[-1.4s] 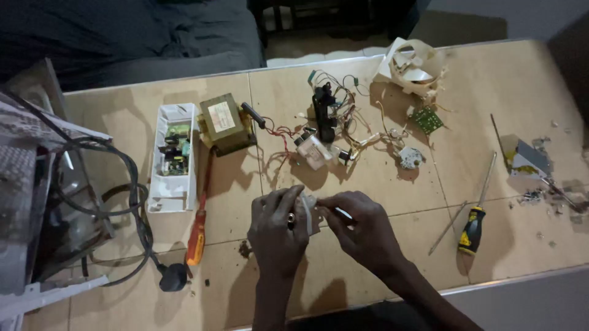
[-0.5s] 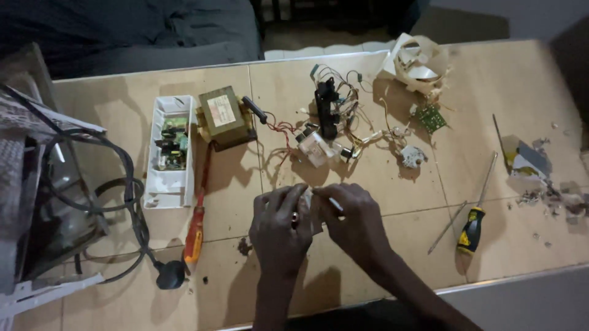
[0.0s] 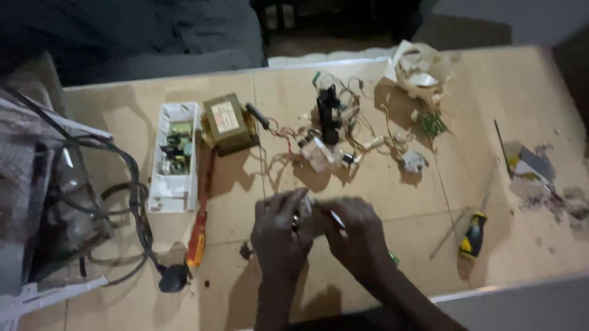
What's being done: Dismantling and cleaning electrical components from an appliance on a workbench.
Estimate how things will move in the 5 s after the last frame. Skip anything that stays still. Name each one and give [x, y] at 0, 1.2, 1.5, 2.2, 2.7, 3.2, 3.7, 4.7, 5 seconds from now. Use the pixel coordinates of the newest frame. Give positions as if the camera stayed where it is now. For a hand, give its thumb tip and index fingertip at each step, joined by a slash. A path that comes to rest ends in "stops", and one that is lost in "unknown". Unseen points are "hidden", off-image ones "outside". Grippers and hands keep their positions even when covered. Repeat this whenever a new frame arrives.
metal microwave magnetron: [308, 217] [310, 217] [308, 222] [302, 222] [305, 227] [306, 223] [307, 221] [326, 215] [326, 214]
small flat grey scraping strip: [335, 217] [355, 218] [337, 224] [346, 231] [337, 232] [336, 228] [339, 239] [356, 225] [357, 223]
left hand: [305, 204]/[303, 191] [302, 204]/[302, 191] [304, 206]/[303, 191] [283, 212]/[287, 197] [291, 218]/[296, 200] [290, 215]/[296, 198] [294, 213]/[296, 195] [321, 204]/[318, 189] [322, 203]/[317, 189]
right hand: [325, 216]/[322, 208] [339, 216]/[337, 210] [326, 223]/[325, 216] [339, 234]/[335, 226] [325, 234]/[320, 223] [322, 230]/[320, 220] [327, 239]/[327, 231] [345, 222]/[345, 214] [344, 220]/[345, 212]

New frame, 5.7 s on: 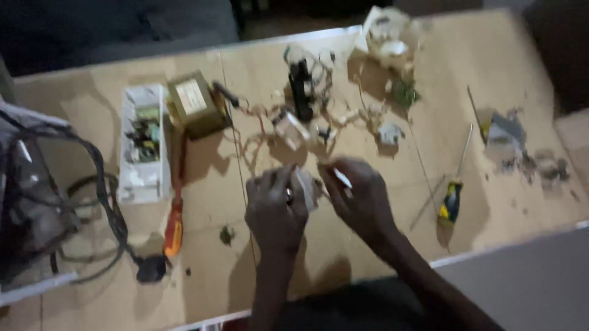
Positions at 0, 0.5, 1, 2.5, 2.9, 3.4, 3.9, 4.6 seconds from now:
metal microwave magnetron: [302, 190] [302, 187] [302, 187] [302, 191] [302, 190] [284, 191] [283, 199] [284, 203]
small flat grey scraping strip: [339, 176] [334, 202] [327, 197] [336, 171] [340, 215] [376, 175] [372, 194] [395, 206]
left hand: [294, 178]/[291, 164] [295, 176]/[290, 166] [295, 173]/[288, 171] [293, 176]/[289, 170] [296, 176]/[291, 168] [275, 184]/[242, 175] [222, 256]/[223, 244] [288, 212]/[247, 185]
right hand: [325, 172]/[328, 170] [321, 200]/[318, 195] [315, 196]/[315, 189] [329, 171]/[332, 173] [327, 213]/[324, 205] [379, 181]/[377, 180] [381, 199]/[377, 199] [401, 214]/[398, 209]

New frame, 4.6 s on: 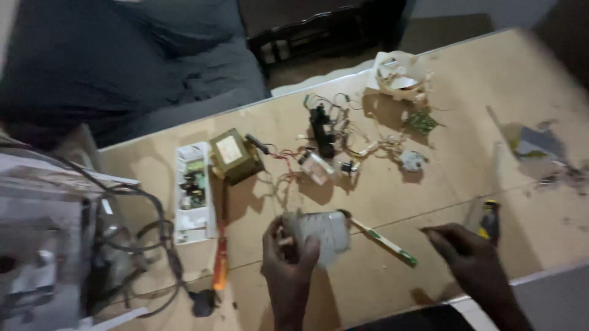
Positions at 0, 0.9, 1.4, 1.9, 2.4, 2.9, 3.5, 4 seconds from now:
metal microwave magnetron: [316, 236] [335, 263] [336, 259] [331, 260] [327, 260] [328, 261] [329, 258] [318, 251]
small flat grey scraping strip: [426, 231] [416, 213] [418, 217] [390, 244] [368, 258] [368, 258] [370, 253] [416, 220]
left hand: [319, 245]/[279, 223] [342, 288]/[293, 231] [350, 290]/[311, 226] [351, 285]/[314, 235] [348, 279]/[311, 235] [351, 275]/[309, 242] [353, 281]/[310, 235] [312, 270]/[287, 222]
right hand: [433, 239]/[431, 234] [425, 218]/[422, 214] [429, 225]/[425, 218] [400, 249]/[388, 238] [377, 261]/[371, 254] [375, 263]/[368, 255] [375, 258]/[370, 251] [427, 227]/[417, 223]

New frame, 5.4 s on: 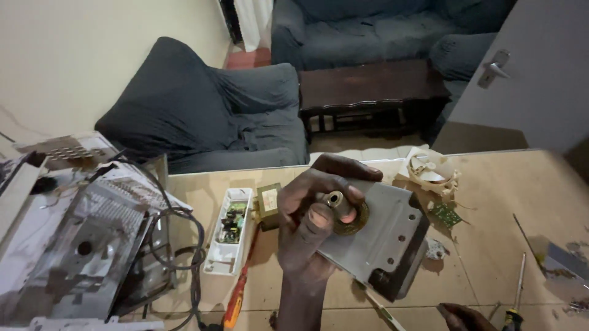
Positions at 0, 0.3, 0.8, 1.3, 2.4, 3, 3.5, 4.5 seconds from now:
metal microwave magnetron: [370, 234] [359, 238] [382, 259] [394, 256] [393, 251] [381, 247] [379, 244] [375, 249]
small flat grey scraping strip: [442, 309] [449, 296] [439, 301] [425, 308] [409, 293] [407, 290] [411, 290] [446, 303]
left hand: [317, 211]/[353, 197] [310, 221]/[340, 198] [321, 227]/[354, 221] [348, 254]/[360, 206] [360, 253]/[358, 220] [344, 260]/[346, 226] [346, 248]/[348, 218] [316, 239]/[338, 213]
right hand: [448, 311]/[446, 306] [459, 315]/[458, 306] outside [461, 307]/[453, 310] [454, 316]/[455, 290] [430, 308]/[437, 285] [427, 313]/[427, 281] [490, 325]/[470, 290]

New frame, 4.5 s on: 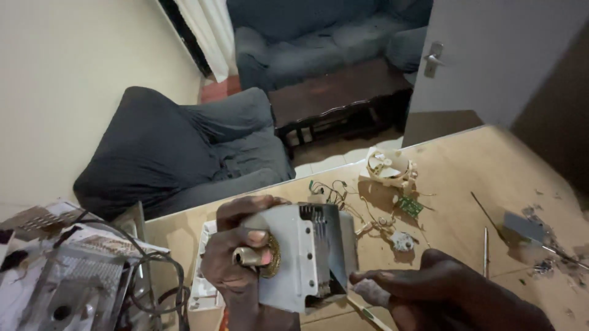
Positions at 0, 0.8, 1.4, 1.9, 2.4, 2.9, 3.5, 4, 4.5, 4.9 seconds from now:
metal microwave magnetron: [296, 256] [325, 267] [333, 265] [332, 269] [328, 258] [317, 254] [323, 258] [330, 256] [326, 249] [328, 265]
small flat grey scraping strip: [370, 291] [369, 300] [382, 304] [381, 302] [388, 288] [371, 282] [368, 282] [373, 273] hidden hidden
left hand: [238, 258]/[262, 230] [252, 287]/[290, 236] [279, 258]/[307, 233] [275, 268]/[301, 242] [266, 296]/[293, 229] [284, 261]/[291, 228] [292, 258]/[300, 230] [294, 246]/[303, 223] [290, 250]/[284, 219] [288, 256]/[289, 237]
right hand: [405, 303]/[389, 275] [441, 317]/[420, 295] [416, 308]/[407, 297] [413, 321]/[392, 293] [428, 276]/[402, 301] [402, 299]/[401, 283] [370, 284]/[378, 281] [376, 274]/[376, 278] [369, 260]/[377, 261] [392, 253]/[396, 254]

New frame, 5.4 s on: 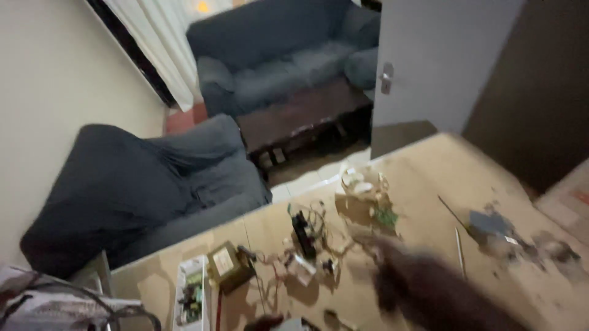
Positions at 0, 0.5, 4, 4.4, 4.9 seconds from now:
small flat grey scraping strip: hidden hidden [400, 279] [402, 292] [405, 308]
right hand: [372, 255]/[358, 230] [353, 311]/[344, 282] [397, 294]/[406, 294] [391, 307]/[394, 292] [414, 314]/[407, 310]

